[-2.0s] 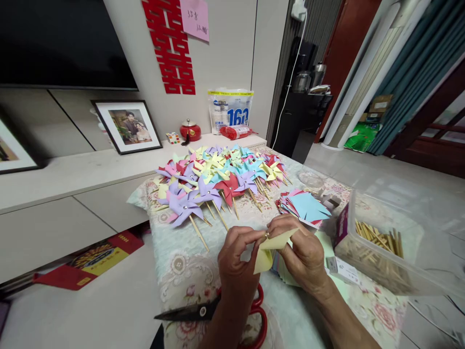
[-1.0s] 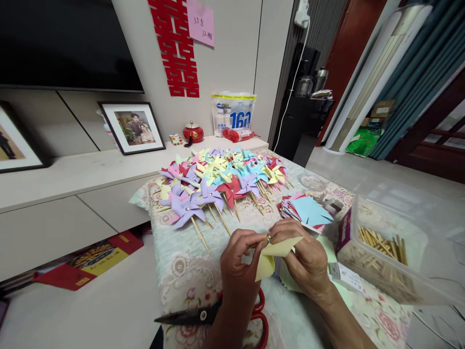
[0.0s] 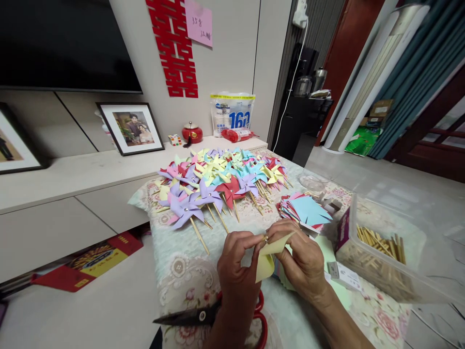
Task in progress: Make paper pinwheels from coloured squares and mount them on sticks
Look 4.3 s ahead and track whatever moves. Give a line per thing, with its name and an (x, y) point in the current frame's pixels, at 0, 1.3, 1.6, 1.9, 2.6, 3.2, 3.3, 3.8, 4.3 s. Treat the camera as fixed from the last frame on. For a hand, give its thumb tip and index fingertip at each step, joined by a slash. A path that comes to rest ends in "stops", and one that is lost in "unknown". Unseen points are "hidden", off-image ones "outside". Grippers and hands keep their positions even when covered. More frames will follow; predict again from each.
yellow paper pinwheel on a stick: (270, 252) (272, 250) (275, 251) (269, 246) (267, 245) (256, 236) (255, 236) (255, 237) (258, 242)
left hand: (259, 246)/(264, 240) (256, 251)/(269, 241) (256, 252)/(271, 244) (259, 248)/(270, 240) (272, 251)/(266, 252) (262, 237)/(257, 241) (262, 237)/(256, 241) (261, 238)/(256, 244) (257, 243)/(259, 248)
right hand: (276, 242)/(269, 250) (278, 239)/(270, 238) (282, 240)/(273, 241) (278, 236)/(273, 239) (272, 245)/(273, 242) (275, 234)/(268, 222) (273, 235)/(263, 225) (274, 233)/(261, 227) (264, 239)/(266, 236)

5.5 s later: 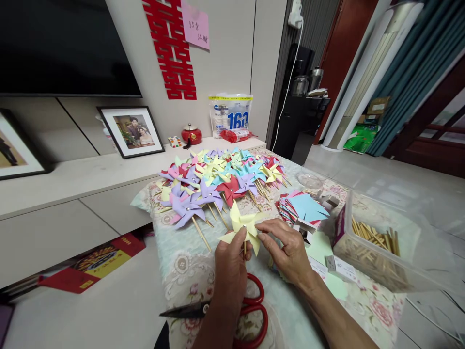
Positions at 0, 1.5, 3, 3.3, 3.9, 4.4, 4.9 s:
yellow paper pinwheel on a stick: (243, 227) (267, 176) (259, 180) stops
left hand: (248, 228)/(243, 229) (257, 240)/(254, 232) (259, 242)/(257, 234) stops
right hand: (262, 234)/(254, 231) (275, 202)/(277, 207) (316, 198)/(311, 198) (319, 222)/(304, 207) (319, 221)/(307, 213) (318, 223)/(306, 213) (313, 221)/(308, 213)

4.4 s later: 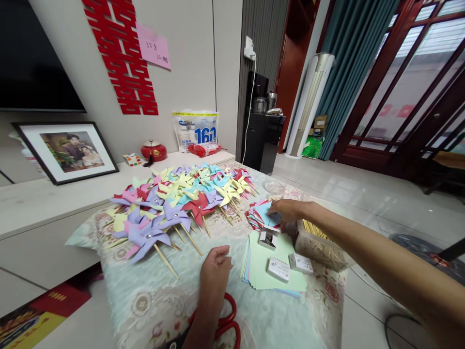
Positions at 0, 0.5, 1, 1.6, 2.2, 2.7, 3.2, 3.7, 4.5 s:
light blue paper square: (267, 212) (265, 213) (265, 212) (266, 210) (268, 196) hidden outside outside outside
red-handled scissors: (221, 323) (221, 323) (221, 323) (221, 323) (221, 323) (180, 341) (166, 334) stops
left hand: (232, 256)/(229, 249) (232, 258)/(228, 250) (231, 257)/(228, 249) (231, 257)/(229, 249) (231, 257)/(231, 250) (234, 329)/(241, 302) outside/(227, 340) outside/(230, 347) outside
right hand: (281, 226)/(271, 219) (277, 226)/(273, 218) (277, 224)/(273, 219) (281, 217)/(273, 218) (281, 197)/(271, 195) (279, 247)/(273, 249) outside (265, 338)/(255, 299) (261, 329)/(251, 303)

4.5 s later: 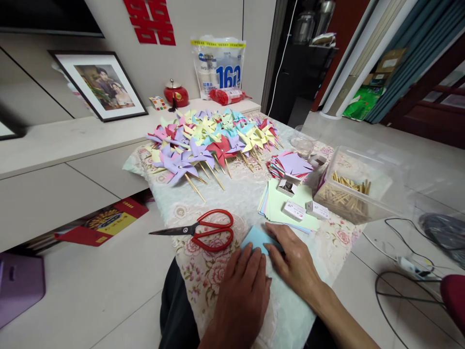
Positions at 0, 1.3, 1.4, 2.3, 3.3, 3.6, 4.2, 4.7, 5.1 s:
light blue paper square: (257, 240) (255, 244) (255, 244) (256, 246) (256, 241) (259, 244) (262, 255) (258, 265) (255, 265)
left hand: (266, 274)/(269, 258) (268, 283)/(262, 257) (269, 282)/(262, 258) (253, 288)/(251, 264) (252, 277)/(256, 255) (250, 284)/(258, 259) (254, 277)/(260, 256) (259, 271)/(257, 260) (249, 270)/(252, 264)
right hand: (270, 243)/(265, 226) (274, 269)/(259, 255) (274, 271)/(259, 256) (289, 261)/(273, 247) (274, 257)/(264, 246) (277, 256)/(265, 250) (265, 274)/(259, 258) (272, 268)/(261, 263) (264, 262)/(258, 265)

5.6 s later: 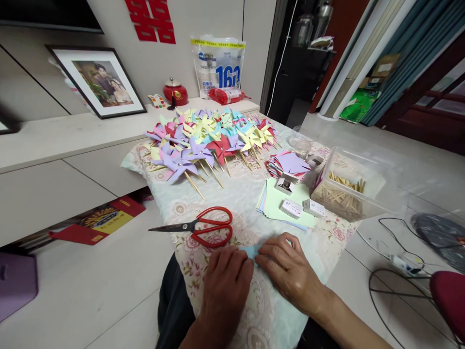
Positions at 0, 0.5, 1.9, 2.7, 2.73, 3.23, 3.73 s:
light blue paper square: (251, 252) (254, 253) (248, 251) (248, 262) (247, 262) (225, 248) (226, 269)
left hand: (246, 262)/(255, 263) (260, 296)/(260, 272) (226, 285)/(223, 265) (246, 274)/(243, 279) (245, 272)/(243, 274) (230, 259)/(226, 253) (222, 272)/(225, 256)
right hand: (265, 263)/(255, 260) (266, 292)/(257, 267) (268, 254)/(254, 246) (252, 263)/(255, 271) (251, 261)/(255, 268) (229, 251)/(231, 252) (224, 240)/(212, 242)

